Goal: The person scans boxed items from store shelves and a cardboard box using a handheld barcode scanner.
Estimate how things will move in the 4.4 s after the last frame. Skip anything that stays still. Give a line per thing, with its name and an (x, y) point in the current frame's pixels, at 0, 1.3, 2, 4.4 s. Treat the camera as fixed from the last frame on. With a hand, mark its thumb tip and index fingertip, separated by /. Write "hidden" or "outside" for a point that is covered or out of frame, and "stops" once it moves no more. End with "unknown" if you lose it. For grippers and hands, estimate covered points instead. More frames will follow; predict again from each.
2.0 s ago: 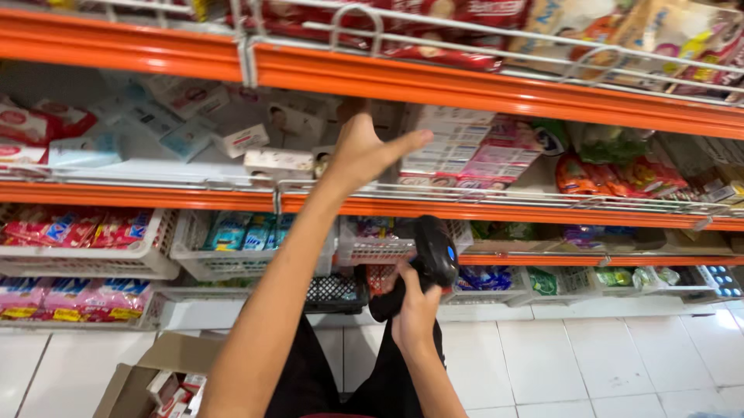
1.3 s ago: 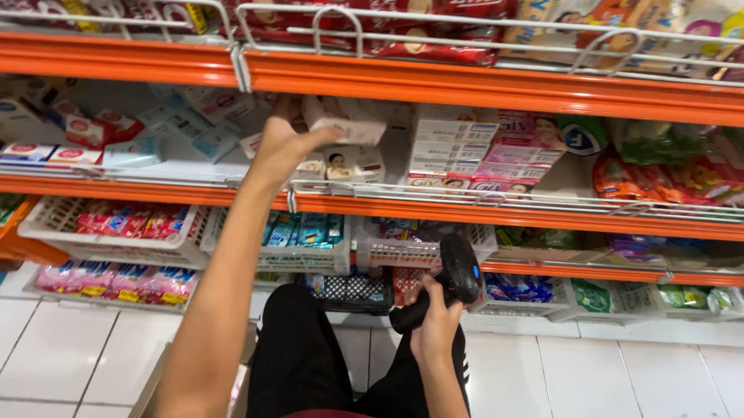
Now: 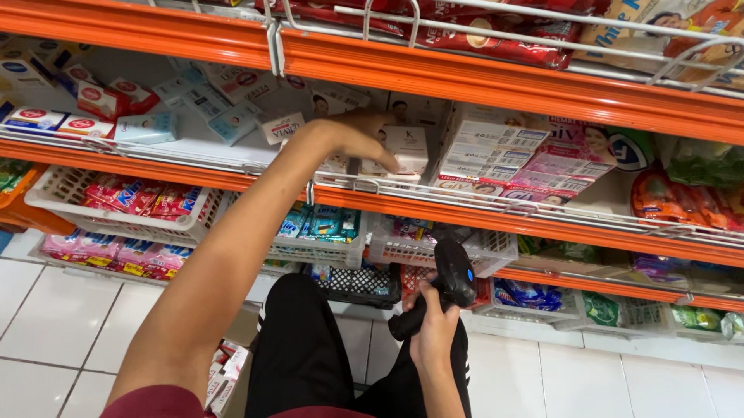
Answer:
black handheld barcode scanner: (449, 279) (433, 279) (432, 281) (183, 325)
white soap box with woman's face: (399, 147) (418, 157) stops
left hand: (394, 177)/(388, 118) (358, 169)/(356, 134) (413, 187)/(397, 169) outside
right hand: (424, 284)/(429, 277) (407, 285)/(413, 279) (408, 288)/(413, 281) (182, 348)/(186, 346)

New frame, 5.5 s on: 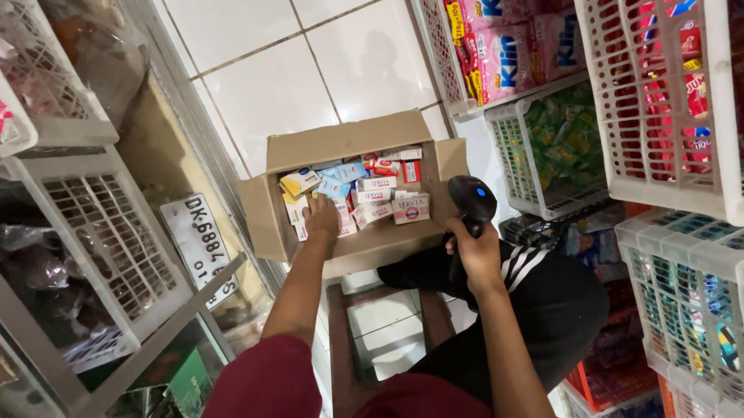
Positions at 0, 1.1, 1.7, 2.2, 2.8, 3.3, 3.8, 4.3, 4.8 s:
black handheld barcode scanner: (472, 206) (449, 218) (433, 283) (698, 401) outside outside outside outside outside
white and pink Lervia soap box: (337, 218) (339, 215) (400, 220) (594, 348) outside outside outside outside outside
left hand: (335, 212)/(329, 200) (349, 231)/(351, 207) (393, 252)/(396, 203) (549, 360)/(612, 351) outside outside outside outside outside
right hand: (449, 222)/(456, 222) (439, 240)/(448, 224) (453, 308)/(448, 274) (638, 399)/(630, 374) outside outside outside outside outside

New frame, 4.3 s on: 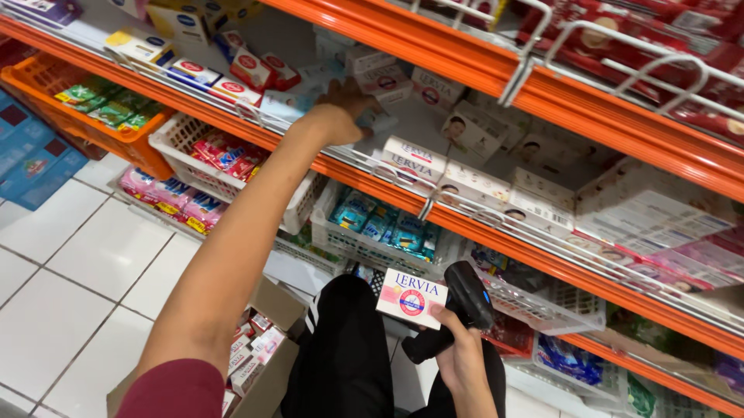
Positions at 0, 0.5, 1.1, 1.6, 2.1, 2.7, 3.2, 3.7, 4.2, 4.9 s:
black handheld barcode scanner: (465, 302) (454, 265) (455, 278) (379, 271) (291, 306) (310, 301) (286, 312) (290, 344) (342, 406) (469, 304)
white and pink Lervia soap box: (412, 298) (389, 269) (374, 133) (361, 156) stops
white and pink Lervia soap box: (253, 346) (253, 346) (253, 346) (253, 346) (253, 346) (278, 349) (241, 364) (216, 368) (267, 363) (410, 306)
left hand: (367, 137)/(378, 112) (394, 274)/(394, 234) (367, 142)/(382, 115) (394, 152)/(397, 110) (241, 335)/(242, 335) (283, 358)/(266, 351) (244, 388)/(246, 364) (214, 353)/(253, 319) (260, 328)/(304, 301) (393, 296)/(395, 258)
right hand: (438, 310)/(440, 290) (414, 285)/(432, 250) (425, 277)/(427, 260) (352, 281)/(357, 264) (278, 323)/(281, 313) (295, 317)/(298, 308) (275, 329)/(275, 321) (279, 371)/(278, 355) outside/(352, 390) (419, 319)/(438, 297)

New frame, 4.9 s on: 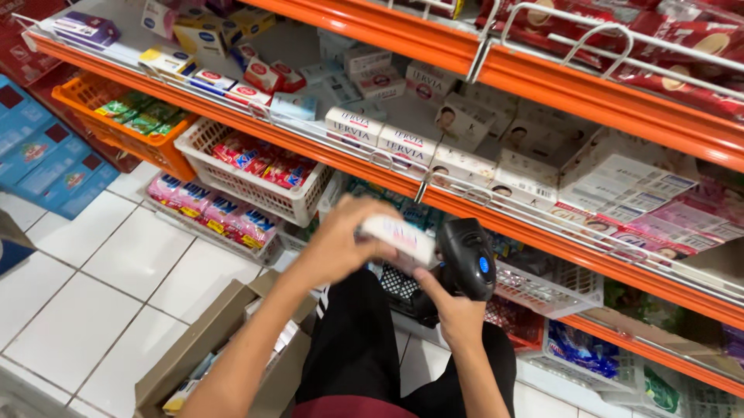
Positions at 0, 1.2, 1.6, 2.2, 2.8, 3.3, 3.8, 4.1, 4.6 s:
black handheld barcode scanner: (464, 262) (365, 233) (290, 256) (295, 270) (291, 273) (269, 283) (279, 265) (330, 255) (378, 261)
white and pink Lervia soap box: (398, 242) (438, 136) stops
white and pink Lervia soap box: hidden hidden hidden (276, 352) (276, 346) (242, 305) (239, 263) (282, 242) (358, 217)
left hand: (390, 252)/(391, 217) (381, 142)/(384, 127) (251, 305)/(253, 302) (291, 346)/(283, 339) (294, 348)/(283, 341) (263, 319)/(257, 304) (237, 263)/(219, 247) (268, 233)/(275, 214) (338, 208)/(361, 208)
right hand: (417, 278)/(434, 258) (342, 247)/(343, 243) (279, 272)/(286, 269) (282, 284)/(291, 279) (280, 286)/(289, 280) (258, 297)/(261, 293) (268, 285)/(267, 284) (328, 285)/(328, 267) (368, 288)/(373, 257)

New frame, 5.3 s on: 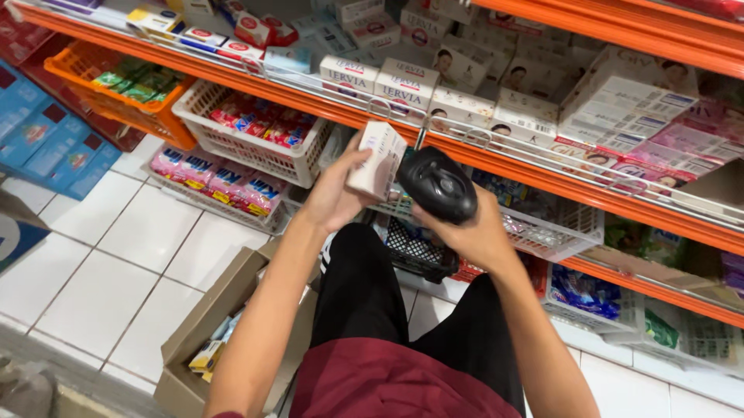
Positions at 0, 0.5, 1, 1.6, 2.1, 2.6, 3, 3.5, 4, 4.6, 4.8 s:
black handheld barcode scanner: (437, 186) (444, 139) (466, 132) (413, 170) (406, 179) (402, 180) (402, 176) (404, 171) (414, 154) (341, 64) (341, 68)
white and pink Lervia soap box: (377, 160) (399, 155) (426, 149) (416, 1) (383, 27) (377, 35) (361, 27) stops
left hand: (363, 149)/(385, 134) (384, 158)/(361, 118) (396, 174)/(398, 125) (360, 61)/(371, 21) (362, 57)/(381, 24) (362, 67)/(382, 49) (379, 35)/(367, 46) (412, 51)/(402, 47) (392, 64)/(376, 53) (325, 45)/(322, 46) (323, 59)/(325, 46)
right hand: (416, 223)/(423, 197) (405, 169)/(425, 158) (424, 161)/(439, 131) (404, 202)/(410, 188) (399, 208)/(402, 191) (396, 207)/(399, 191) (393, 203)/(397, 190) (395, 194)/(401, 184) (399, 179)/(406, 167) (339, 92)/(348, 70) (338, 93)/(345, 80)

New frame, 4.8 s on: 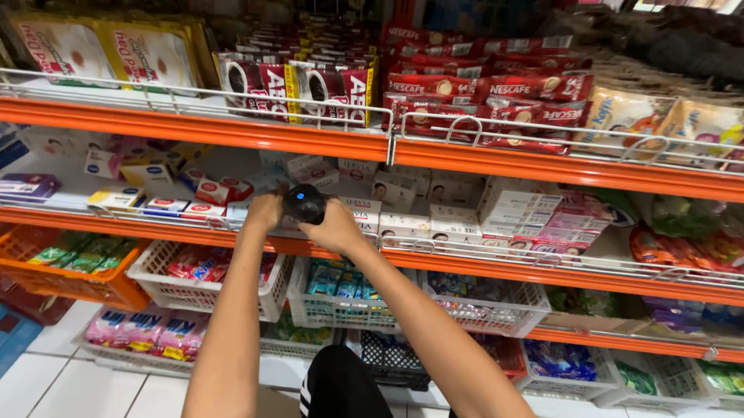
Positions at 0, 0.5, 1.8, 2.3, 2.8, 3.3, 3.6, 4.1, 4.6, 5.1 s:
black handheld barcode scanner: (305, 204) (307, 210) (405, 245) (468, 254) (467, 253) (458, 253) (454, 251) (446, 253) stops
white soap box with woman's face: (394, 190) (394, 190) (400, 186) (402, 203) (397, 207) (392, 203) (395, 203) (395, 209) stops
left hand: (284, 195)/(284, 185) (288, 177)/(288, 188) (399, 190)/(390, 161) (395, 208)/(400, 187) (383, 217)/(382, 189) (367, 212)/(371, 189) (387, 208)/(384, 188) (389, 212)/(390, 201) (390, 212)/(382, 195) (313, 175)/(296, 170)
right hand: (302, 224)/(308, 213) (306, 229)/(311, 219) (386, 256)/(402, 242) (444, 260)/(451, 257) (446, 257)/(454, 255) (437, 255)/(446, 254) (433, 255)/(442, 254) (427, 259)/(436, 257) (423, 262)/(431, 261) (421, 263)/(426, 264)

